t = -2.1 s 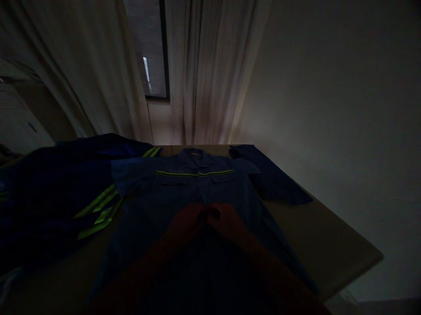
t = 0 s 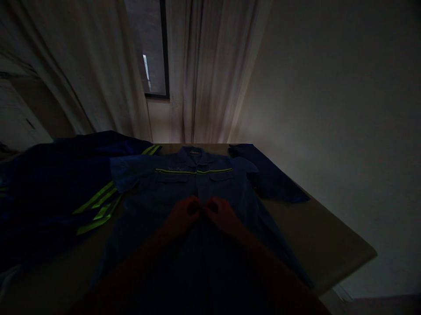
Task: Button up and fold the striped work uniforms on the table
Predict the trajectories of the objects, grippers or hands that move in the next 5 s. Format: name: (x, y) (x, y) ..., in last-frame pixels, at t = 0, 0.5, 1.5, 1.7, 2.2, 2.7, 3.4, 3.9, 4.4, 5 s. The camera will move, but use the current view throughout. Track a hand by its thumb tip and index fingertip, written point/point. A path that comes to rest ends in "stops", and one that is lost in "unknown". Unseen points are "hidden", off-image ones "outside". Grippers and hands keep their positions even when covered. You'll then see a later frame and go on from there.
left hand: (200, 211)/(201, 209) (203, 211)/(203, 210) (199, 188)/(201, 188) (198, 188)/(199, 188) (200, 185)/(203, 186) (199, 186)/(201, 185) (199, 188)/(200, 190) stops
right hand: (204, 209)/(205, 210) (207, 205)/(207, 211) (206, 185)/(204, 184) (203, 185)/(203, 188) (204, 185)/(204, 184) (203, 185)/(203, 188) (203, 185)/(204, 191) (201, 186)/(203, 189) (202, 188)/(202, 187) (202, 188)/(201, 187)

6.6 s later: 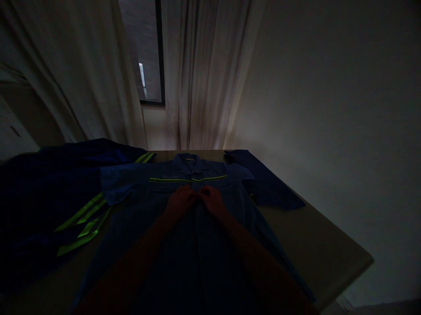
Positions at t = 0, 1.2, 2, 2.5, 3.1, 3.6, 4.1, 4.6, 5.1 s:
left hand: (195, 196)/(195, 199) (195, 197)/(197, 198) (195, 194)/(194, 196) (194, 194)/(196, 193) (194, 193)/(198, 190) (194, 193)/(197, 192) stops

